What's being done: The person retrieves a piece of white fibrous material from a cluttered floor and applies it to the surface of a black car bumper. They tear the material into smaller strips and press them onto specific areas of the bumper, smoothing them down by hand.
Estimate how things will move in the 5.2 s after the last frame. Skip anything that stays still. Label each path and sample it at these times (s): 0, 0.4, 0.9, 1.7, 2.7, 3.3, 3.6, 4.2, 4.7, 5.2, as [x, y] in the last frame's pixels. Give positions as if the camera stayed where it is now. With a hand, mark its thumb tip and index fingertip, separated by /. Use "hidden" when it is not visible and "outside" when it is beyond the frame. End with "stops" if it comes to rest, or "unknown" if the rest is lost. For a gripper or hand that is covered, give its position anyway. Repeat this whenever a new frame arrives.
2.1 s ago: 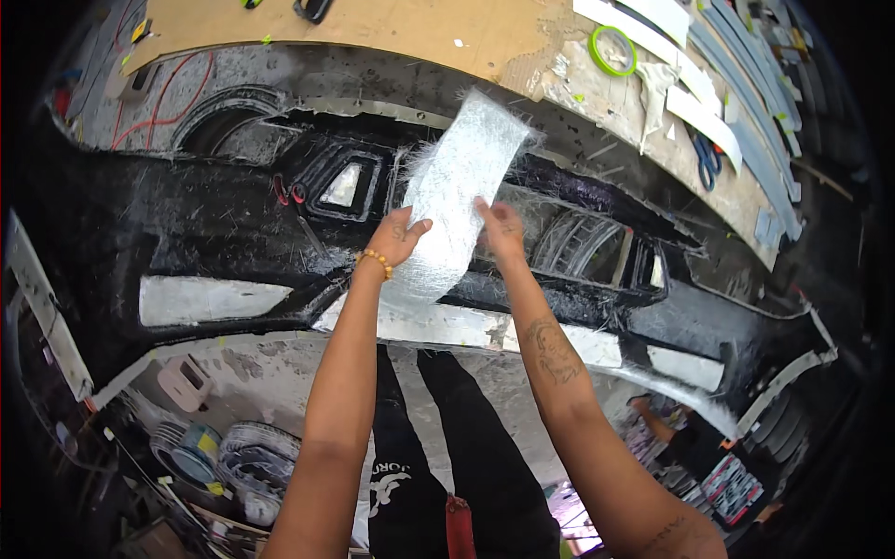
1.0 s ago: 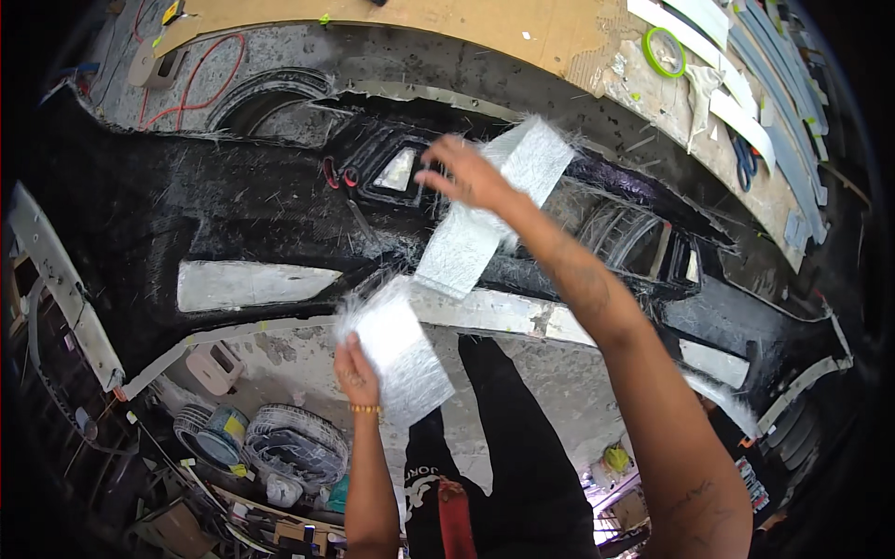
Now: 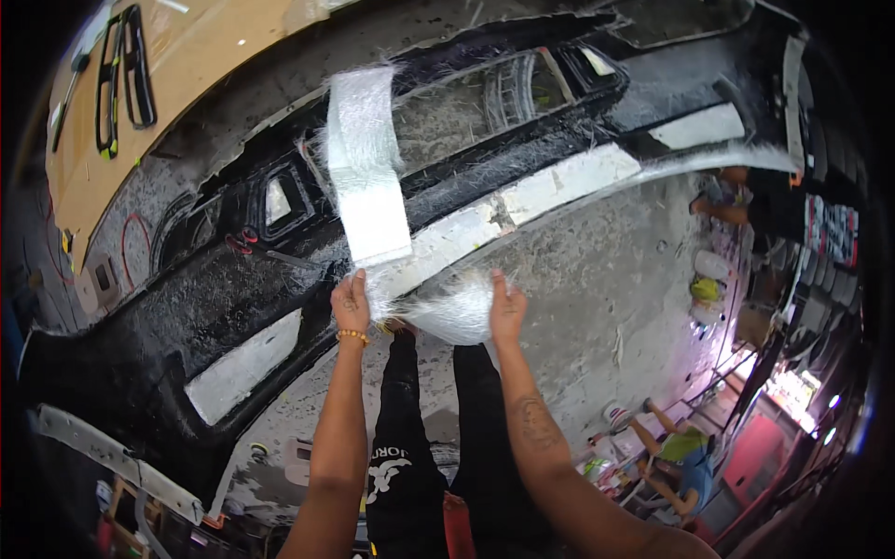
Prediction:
white fiberglass mat piece: [450, 310] [540, 252] [498, 186] stops
small fiberglass scrap: hidden [368, 293] [428, 292] [425, 290] [433, 282] stops
left hand: [358, 271]/[356, 291] [347, 297]/[346, 292] [418, 297]/[407, 299] [414, 314]/[408, 313] [426, 303]/[422, 277] [425, 301]/[414, 278] [420, 307]/[409, 284] [421, 305]/[411, 282] [416, 309]/[408, 287] [396, 324]/[388, 307]
right hand: [495, 274]/[494, 300] [553, 239]/[534, 233] [556, 194]/[558, 206] [433, 275]/[436, 276] [443, 290]/[441, 271] [442, 291]/[435, 271] [438, 293]/[430, 277] [443, 293]/[434, 274] [471, 301]/[467, 284] [435, 298]/[426, 284]

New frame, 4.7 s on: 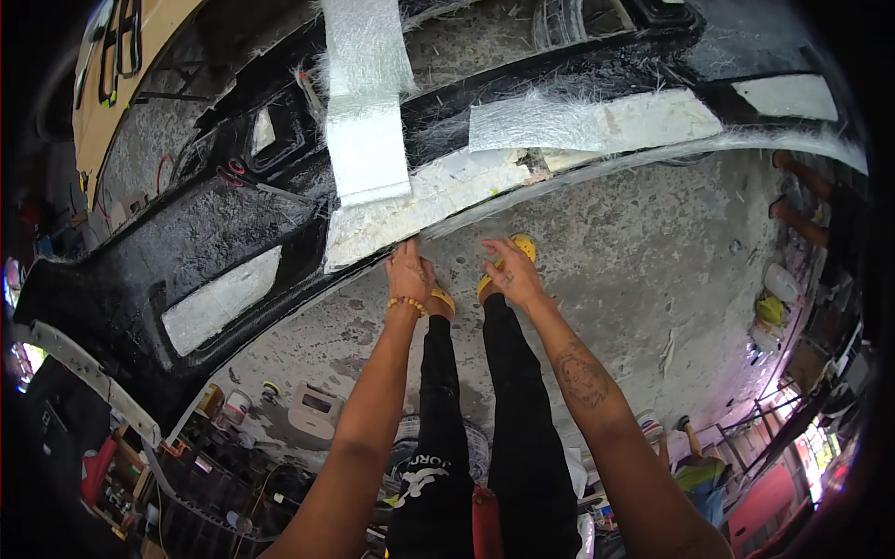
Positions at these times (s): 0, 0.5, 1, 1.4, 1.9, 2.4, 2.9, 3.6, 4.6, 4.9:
white fiberglass mat piece: [537, 124] [537, 124] [537, 124] [537, 124] [537, 124] [537, 124] [537, 124] [553, 231] [518, 151] [518, 151]
frayed fiberglass patch: hidden hidden hidden hidden hidden hidden hidden hidden [326, 247] [378, 280]
left hand: [423, 264]/[417, 237] [394, 278]/[386, 257] [431, 264]/[429, 231] [435, 263]/[430, 232] [439, 263]/[427, 236] [435, 265]/[430, 236] [469, 196]/[463, 176] [558, 189]/[536, 206] [294, 211]/[304, 236] [348, 254]/[354, 262]
right hand: [487, 264]/[486, 243] [448, 255]/[440, 237] [456, 250]/[448, 225] [456, 246]/[450, 223] [450, 248]/[447, 225] [473, 247]/[470, 230] [560, 141]/[555, 148] [590, 168]/[577, 177] [475, 223]/[478, 220] [399, 285]/[409, 281]

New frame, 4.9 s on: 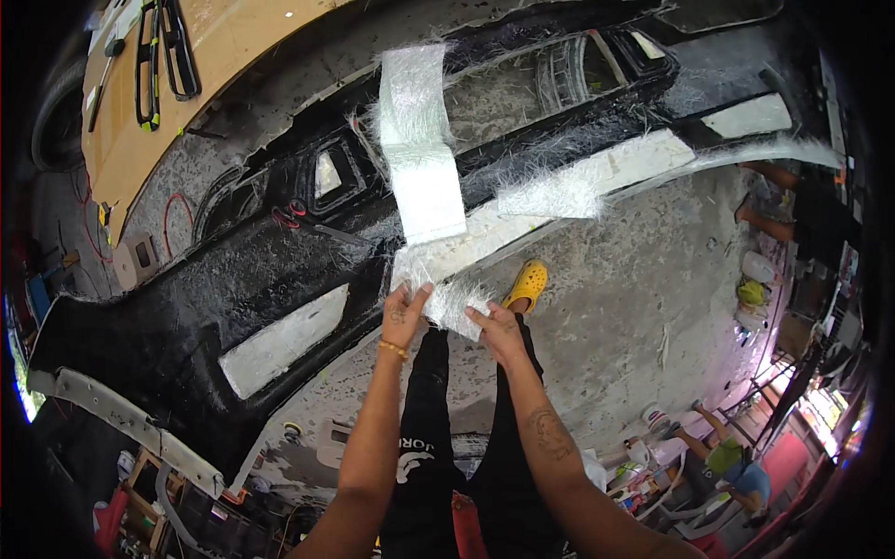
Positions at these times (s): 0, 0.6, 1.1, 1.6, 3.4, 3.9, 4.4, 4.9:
frayed fiberglass patch: [453, 306] [523, 325] [546, 324] [542, 341] [561, 215] stops
small fiberglass tuft: hidden hidden hidden hidden [450, 310] [460, 287] stops
left hand: [424, 286]/[425, 293] [499, 323]/[496, 318] [511, 333]/[499, 331] [516, 335]/[496, 338] [442, 310]/[439, 313] [456, 313]/[453, 288] [460, 303]/[451, 276] [444, 303]/[434, 281]
right hand: [468, 309]/[469, 306] [541, 318]/[541, 317] [568, 315]/[562, 310] [545, 318]/[542, 313] [453, 303]/[456, 298] [453, 282]/[459, 276] [466, 294]/[459, 277] [469, 290]/[460, 273]

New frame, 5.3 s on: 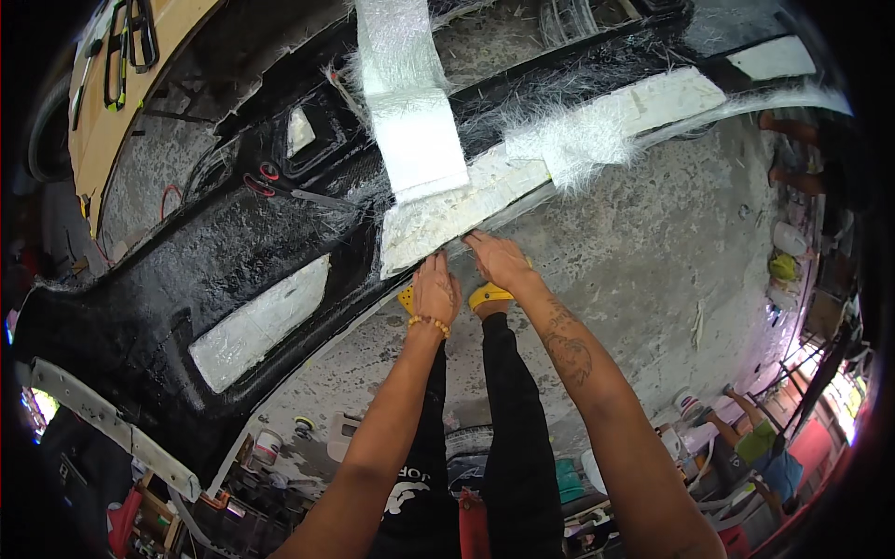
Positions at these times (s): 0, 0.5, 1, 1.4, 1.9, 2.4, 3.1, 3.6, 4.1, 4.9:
frayed fiberglass patch: [583, 157] [583, 157] [579, 184] [525, 274] [476, 313] [446, 320] [450, 335] [438, 329] [443, 339] [436, 334]
left hand: [451, 279]/[441, 249] [485, 229]/[485, 209] [538, 168]/[523, 168] [516, 281]/[504, 291] [463, 318]/[458, 324] [445, 323]/[439, 329] [447, 336]/[439, 337] [447, 320]/[440, 322] [442, 324]/[438, 322] [437, 329]/[429, 332]
right hand: [482, 258]/[469, 237] [583, 175]/[593, 163] [572, 200]/[570, 195] [529, 270]/[527, 261] [492, 277]/[490, 280] [473, 295]/[476, 290] [473, 305]/[475, 300] [457, 325]/[461, 310] [458, 333]/[462, 321] [451, 321]/[459, 325]

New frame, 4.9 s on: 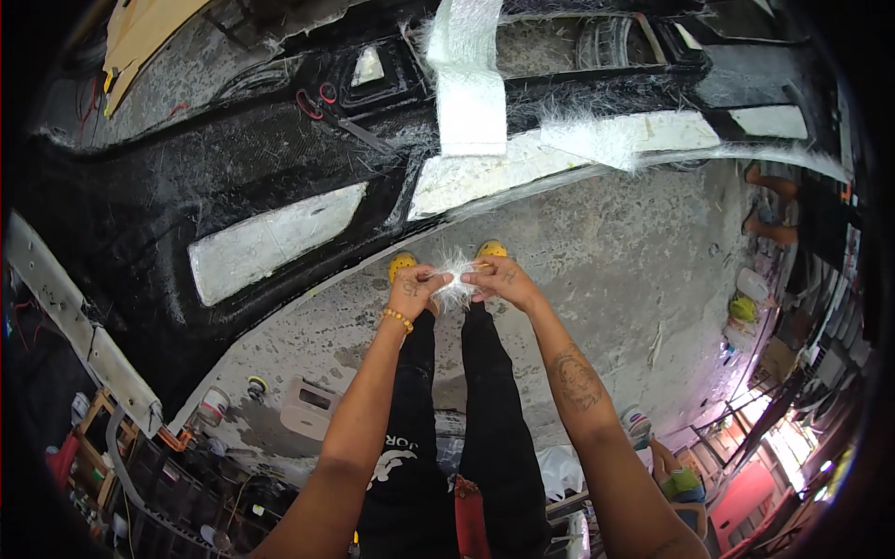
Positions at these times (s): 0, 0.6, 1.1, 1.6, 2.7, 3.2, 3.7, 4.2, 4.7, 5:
frayed fiberglass patch: [453, 279] [467, 276] [470, 288] [471, 296] [461, 279] [465, 274] [464, 217] [461, 214] [473, 209] [469, 207]
left hand: [450, 278]/[438, 282] [465, 270]/[454, 266] [463, 263]/[459, 262] [464, 272]/[459, 270] [445, 265]/[441, 264] [445, 262]/[440, 262] [448, 229]/[443, 231] [440, 221]/[438, 227] [457, 249]/[458, 218] [459, 247]/[457, 213]
right hand: [466, 272]/[470, 279] [468, 273]/[474, 275] [472, 275]/[472, 272] [471, 287]/[471, 282] [478, 274]/[472, 270] [480, 282]/[475, 264] [482, 216]/[489, 210] [478, 207]/[486, 207] [478, 231]/[474, 217] [480, 230]/[472, 210]

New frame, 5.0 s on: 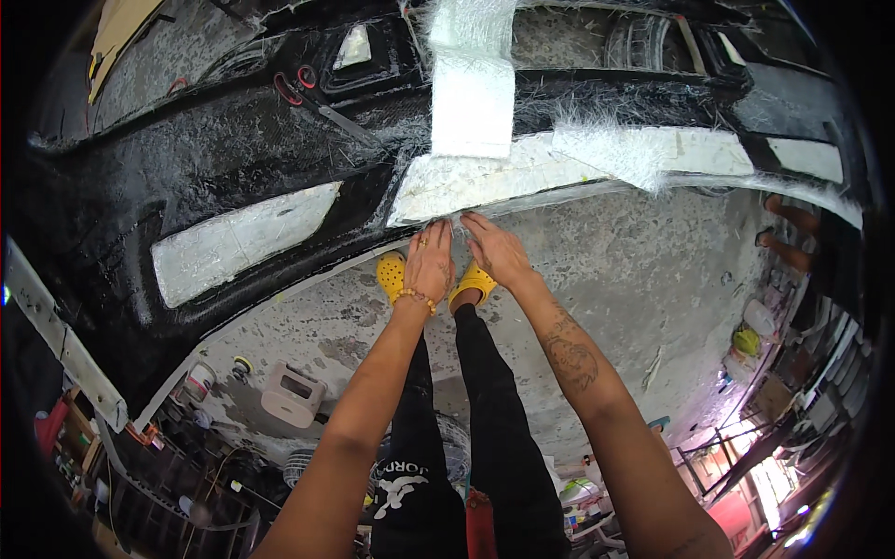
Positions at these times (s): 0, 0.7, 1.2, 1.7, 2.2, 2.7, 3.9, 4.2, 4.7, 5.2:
white fiberglass mat piece: [610, 151] [610, 151] [610, 151] [610, 151] [612, 162] [608, 181] [521, 179] [550, 132] [597, 153] [490, 58]
left hand: [447, 258]/[448, 221] [456, 247]/[454, 217] [380, 311]/[390, 300] [446, 240]/[450, 234] [579, 144]/[567, 140] [630, 141]/[596, 123] [482, 110]/[476, 139] [543, 78]/[529, 106] [590, 85]/[579, 105] [473, 48]/[475, 70]
right hand: [472, 242]/[465, 218] [475, 240]/[469, 217] [467, 247]/[462, 227] [620, 189]/[629, 179] [607, 197]/[600, 201] [631, 173]/[628, 176] [635, 151]/[629, 179] [648, 152]/[630, 170] [632, 139]/[630, 151] [656, 155]/[658, 162]

